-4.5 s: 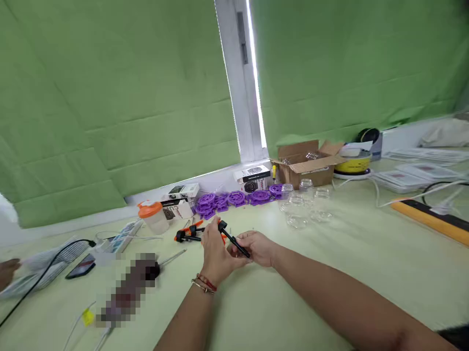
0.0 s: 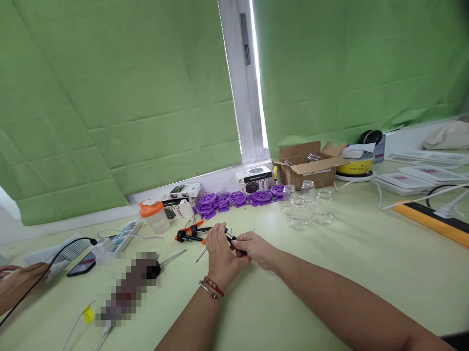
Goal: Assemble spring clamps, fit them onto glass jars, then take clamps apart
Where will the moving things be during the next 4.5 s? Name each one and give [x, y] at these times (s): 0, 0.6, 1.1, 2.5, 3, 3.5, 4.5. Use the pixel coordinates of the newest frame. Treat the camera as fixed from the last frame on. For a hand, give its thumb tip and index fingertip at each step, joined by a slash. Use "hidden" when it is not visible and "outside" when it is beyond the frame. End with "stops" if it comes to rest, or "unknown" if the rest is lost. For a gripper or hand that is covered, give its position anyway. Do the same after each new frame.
left hand: [239, 250]/[227, 224] [245, 250]/[227, 225] [243, 249]/[230, 227] [247, 249]/[228, 227] [247, 250]/[229, 229] [248, 251]/[228, 233] [242, 252]/[226, 235]
right hand: [231, 243]/[233, 252] [232, 242]/[235, 251] [233, 242]/[237, 252] [261, 224]/[258, 223] [258, 231]/[256, 234] [262, 229]/[261, 232] [240, 242]/[236, 247]

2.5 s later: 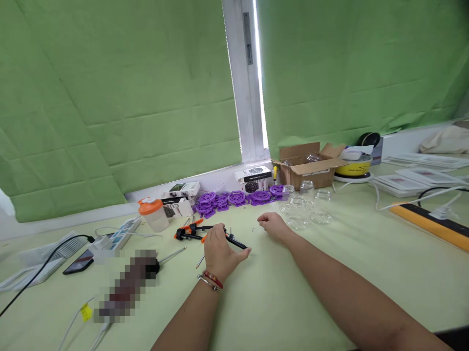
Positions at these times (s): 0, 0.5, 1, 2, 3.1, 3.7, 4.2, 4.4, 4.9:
left hand: [246, 247]/[228, 225] [246, 249]/[229, 228] [247, 250]/[228, 231] [242, 251]/[226, 233] [245, 253]/[229, 236] stops
right hand: [260, 223]/[257, 222] [257, 231]/[255, 233] [261, 229]/[260, 231] [240, 241]/[236, 246] [234, 244]/[237, 240] [233, 242]/[237, 241] [232, 241]/[237, 240] [232, 242]/[237, 241] [231, 242]/[237, 245]

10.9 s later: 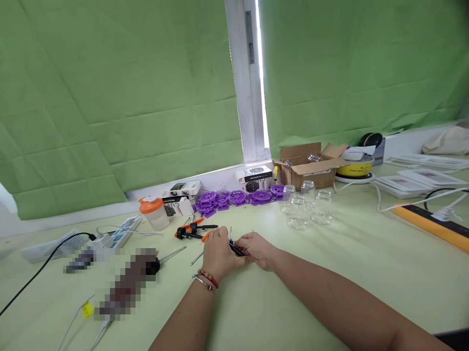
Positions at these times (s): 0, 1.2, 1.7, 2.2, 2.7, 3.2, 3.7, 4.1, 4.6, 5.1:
black and orange clamp assembly: [234, 247] [234, 247] [234, 247] [232, 245] [228, 218] [229, 232] [228, 219] [223, 221] stops
left hand: [249, 259]/[230, 240] [248, 258]/[230, 240] [248, 258]/[230, 240] [242, 254]/[227, 237] [222, 228]/[206, 217] [222, 228]/[222, 228] [184, 225]/[185, 229] [187, 229]/[185, 231] [202, 240]/[201, 235] [182, 250]/[184, 250]
right hand: [234, 245]/[239, 247] [234, 245]/[238, 247] [235, 246]/[237, 248] [233, 248]/[235, 252] [238, 231]/[238, 230] [240, 238]/[236, 236] [241, 221]/[237, 220] [234, 223]/[231, 220] [234, 225]/[229, 222] [218, 233]/[221, 234]

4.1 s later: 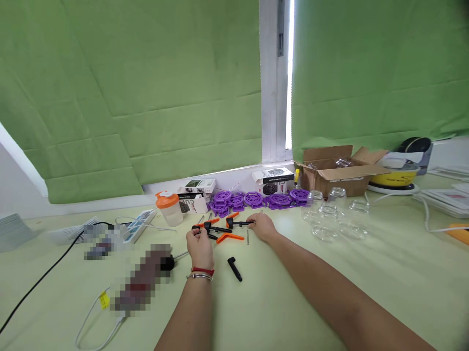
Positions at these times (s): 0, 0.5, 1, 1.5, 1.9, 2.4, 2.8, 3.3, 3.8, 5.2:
black clamp body with metal rod: [167, 263] [167, 263] [169, 267] [188, 265] [202, 256] [234, 249] [243, 248] [241, 244] [242, 243] [252, 244]
orange clamp lever: [229, 236] [229, 236] [225, 237] [246, 225] [264, 227] [271, 222] [270, 223] [267, 226] [268, 227] [264, 234]
left hand: [203, 228]/[200, 229] [217, 241]/[215, 235] [196, 250]/[198, 250] [200, 243]/[191, 246] [210, 258]/[203, 253] [242, 238]/[239, 237] [247, 239]/[242, 241] [245, 235]/[243, 234] [244, 234]/[244, 232] [258, 246]/[254, 236]
right hand: [250, 226]/[246, 222] [250, 229]/[245, 224] [234, 235]/[237, 237] [254, 229]/[254, 232] [271, 236]/[272, 240] [277, 231]/[281, 234] [276, 231]/[281, 234] [274, 235]/[278, 235] [273, 239]/[276, 235] [271, 244]/[272, 239]

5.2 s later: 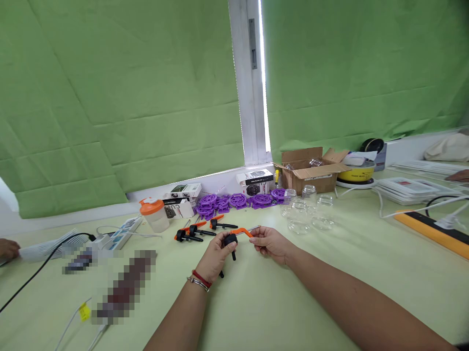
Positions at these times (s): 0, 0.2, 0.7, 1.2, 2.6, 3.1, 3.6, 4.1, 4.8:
black clamp body with metal rod: [230, 241] [231, 242] [233, 243] [234, 243] [235, 244] [229, 239] [215, 232] stops
orange clamp lever: [242, 231] [241, 232] [241, 234] [240, 236] [241, 237] [242, 235] [226, 227] stops
left hand: [237, 242]/[235, 235] [238, 244]/[236, 234] [239, 246]/[237, 235] [241, 248]/[238, 235] [242, 247]/[239, 232] [233, 240]/[232, 228] [217, 230]/[213, 221] stops
right hand: [250, 240]/[251, 236] [249, 241]/[250, 236] [249, 243]/[250, 237] [249, 246]/[248, 238] [247, 248]/[246, 240] [256, 236]/[255, 230] [262, 232]/[257, 230] [233, 248]/[231, 247] [236, 256]/[236, 259]

